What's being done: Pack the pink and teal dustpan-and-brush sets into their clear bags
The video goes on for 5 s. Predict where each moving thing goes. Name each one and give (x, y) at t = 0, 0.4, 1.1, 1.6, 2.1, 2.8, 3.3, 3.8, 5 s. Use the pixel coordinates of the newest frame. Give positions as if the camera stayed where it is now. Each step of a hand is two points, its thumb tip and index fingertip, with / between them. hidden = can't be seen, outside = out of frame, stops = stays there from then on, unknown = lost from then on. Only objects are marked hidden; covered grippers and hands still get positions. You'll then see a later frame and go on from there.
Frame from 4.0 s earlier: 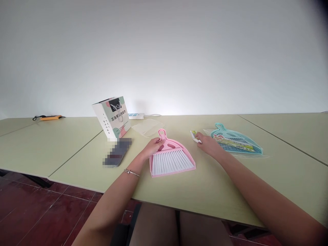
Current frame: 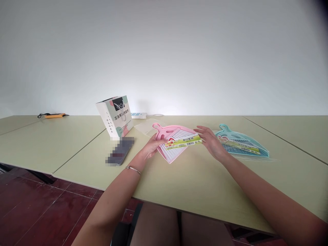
pink dustpan: (174, 141) (178, 142) (187, 141) (184, 146) (179, 144) (177, 144) (175, 146) (173, 141) (180, 137)
pink brush with white bristles: (173, 141) (177, 141) (186, 140) (183, 145) (178, 143) (177, 143) (175, 146) (173, 140) (179, 135)
green and white label card: (183, 142) (186, 144) (193, 140) (191, 145) (185, 146) (184, 151) (182, 154) (181, 153) (182, 142)
clear plastic bag: (146, 128) (146, 128) (148, 133) (151, 138) (158, 127) (165, 127) (162, 130) (164, 133) (176, 134)
left hand: (171, 142)/(168, 133) (174, 147)/(173, 132) (156, 136)/(154, 143) (152, 140)/(154, 141) (162, 135)/(164, 137) (172, 140)/(173, 141) (173, 138)/(171, 133) (177, 142)/(179, 141) (176, 143)/(175, 140)
right hand: (199, 134)/(193, 128) (181, 143)/(180, 137) (190, 141)/(190, 137) (186, 145)/(185, 141) (181, 145)/(180, 138) (179, 147)/(176, 136) (177, 152)/(174, 142) (176, 150)/(175, 143) (184, 139)/(184, 139)

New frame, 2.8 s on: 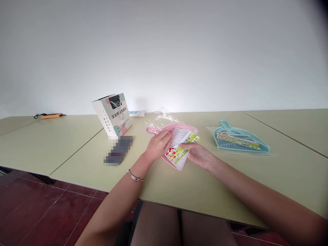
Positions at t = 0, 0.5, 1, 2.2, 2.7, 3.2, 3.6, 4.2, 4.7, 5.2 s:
pink dustpan: (177, 142) (174, 145) (173, 140) (179, 135) (176, 137) (176, 135) (172, 134) (173, 134) (176, 138) (178, 133)
pink brush with white bristles: (176, 141) (174, 144) (173, 138) (179, 133) (176, 136) (176, 134) (172, 133) (173, 134) (176, 138) (178, 132)
green and white label card: (184, 150) (182, 152) (181, 152) (182, 140) (178, 140) (177, 137) (172, 136) (173, 136) (175, 142) (177, 141)
clear plastic bag: (164, 125) (161, 128) (163, 131) (176, 132) (175, 135) (177, 135) (173, 135) (174, 134) (176, 140) (179, 136)
left hand: (171, 139)/(173, 140) (172, 137)/(170, 131) (176, 140)/(179, 139) (175, 142)/(175, 138) (168, 139)/(169, 140) (170, 143)/(166, 137) (162, 137)/(154, 133) (171, 141)/(166, 130) (168, 141)/(165, 141) (171, 145)/(168, 136)
right hand: (179, 145)/(175, 134) (177, 150)/(174, 141) (176, 149)/(175, 141) (184, 137)/(184, 136) (188, 144)/(186, 136) (186, 139)/(188, 139) (188, 136)/(195, 143) (187, 139)/(184, 141) (184, 145)/(190, 139) (187, 141)/(190, 122)

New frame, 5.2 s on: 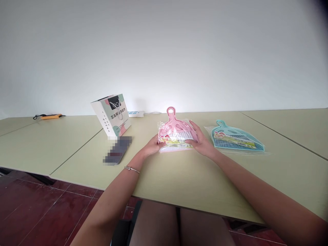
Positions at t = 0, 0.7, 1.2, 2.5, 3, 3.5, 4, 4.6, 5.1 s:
pink dustpan: (176, 133) (169, 140) (172, 130) (169, 135) (177, 136) (174, 132) (170, 131) (160, 130) (151, 132)
pink brush with white bristles: (175, 132) (168, 139) (172, 129) (169, 132) (178, 130) (171, 125) (161, 123) (169, 125) (172, 135)
green and white label card: (175, 140) (169, 145) (176, 134) (193, 140) hidden hidden hidden hidden (194, 149)
clear plastic bag: (176, 135) (169, 142) (173, 132) (143, 122) stops
left hand: (169, 144)/(166, 135) (164, 135)/(162, 129) (164, 131)/(160, 130) (162, 128)/(162, 124) (170, 137)/(170, 128) (179, 145)/(181, 133) (179, 151)/(182, 135) (160, 131)/(154, 127) (148, 140)/(151, 139)
right hand: (184, 140)/(188, 122) (181, 144)/(178, 140) (183, 135)/(186, 136) (187, 136)/(192, 133) (174, 141)/(173, 132) (179, 135)/(175, 134) (179, 136)/(176, 137) (180, 137)/(174, 138) unknown

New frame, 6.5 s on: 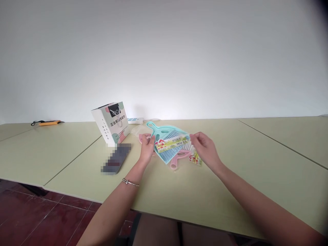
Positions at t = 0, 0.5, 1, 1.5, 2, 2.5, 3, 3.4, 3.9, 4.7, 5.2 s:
teal dustpan: (170, 142) (184, 136) (174, 145) (178, 150) (171, 151) (151, 139) (150, 140) (150, 140) (150, 140) (150, 138) (170, 149)
teal brush with blue bristles: (169, 141) (183, 135) (172, 144) (177, 149) (178, 151) (184, 136) (175, 145) stops
green and white label card: (172, 143) (192, 133) (182, 142) (192, 147) (201, 151) stops
clear plastic bag: (172, 145) (146, 127) (150, 129) stops
left hand: (155, 134)/(151, 136) (134, 127)/(135, 131) (163, 140)/(163, 132) (173, 152)/(175, 138) (181, 160)/(181, 144) (160, 140)/(152, 136) (157, 146)/(155, 146) (158, 149)/(156, 146) (159, 148)/(156, 146) (151, 136)/(146, 137) (146, 122)/(149, 117)
right hand: (190, 134)/(192, 141) (194, 137)/(203, 138) (184, 145)/(184, 141) (176, 152)/(174, 145) (178, 151)/(175, 149) (185, 143)/(181, 142) (184, 152)/(174, 149) (183, 153)/(173, 149) (183, 153)/(173, 149) (184, 153)/(174, 149) (190, 136)/(182, 137)

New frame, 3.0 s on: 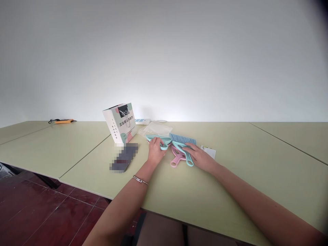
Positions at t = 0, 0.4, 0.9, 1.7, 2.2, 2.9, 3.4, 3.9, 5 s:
teal dustpan: (159, 140) (158, 140) (159, 140) (161, 138) (181, 150) (184, 158) (186, 167) (185, 165) (185, 164)
teal brush with blue bristles: (183, 146) (183, 147) (183, 147) (184, 147) (184, 147) (184, 147) (184, 147) (195, 144) (231, 125)
left hand: (165, 146)/(163, 146) (166, 149)/(164, 147) (167, 149)/(164, 146) (159, 136)/(155, 137) (156, 122)/(159, 117) (177, 141)/(180, 130) (184, 150)/(187, 141) (184, 149)/(187, 142) (182, 147)/(184, 143)
right hand: (192, 154)/(181, 150) (191, 155)/(180, 150) (191, 155)/(181, 150) (192, 155)/(182, 151) (199, 137)/(190, 138) (193, 145)/(192, 150) (192, 157)/(186, 149) (197, 158)/(189, 156) (244, 122)/(248, 125)

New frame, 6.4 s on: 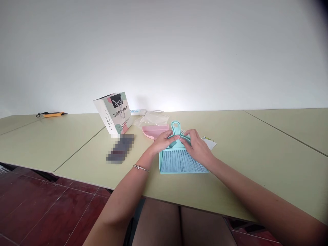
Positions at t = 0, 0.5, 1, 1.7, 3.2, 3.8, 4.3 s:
teal dustpan: (180, 152) (181, 153) (180, 154) (180, 152) (176, 142) (177, 142) (177, 137)
teal brush with blue bristles: (180, 152) (180, 152) (179, 152) (180, 150) (175, 140) (176, 140) (176, 135)
green and white label card: (210, 144) (210, 144) (210, 144) (206, 147) (179, 142) (180, 144) (178, 136)
left hand: (180, 135)/(177, 138) (176, 134)/(171, 140) (176, 135)/(169, 140) (175, 133)/(168, 139) (165, 126)/(162, 133) (172, 146)/(174, 135) (169, 135)/(169, 130)
right hand: (182, 138)/(183, 137) (182, 140)/(180, 139) (181, 140)/(179, 139) (205, 144)/(214, 140) (169, 162)/(162, 154) (172, 158)/(163, 153) (190, 134)/(204, 125)

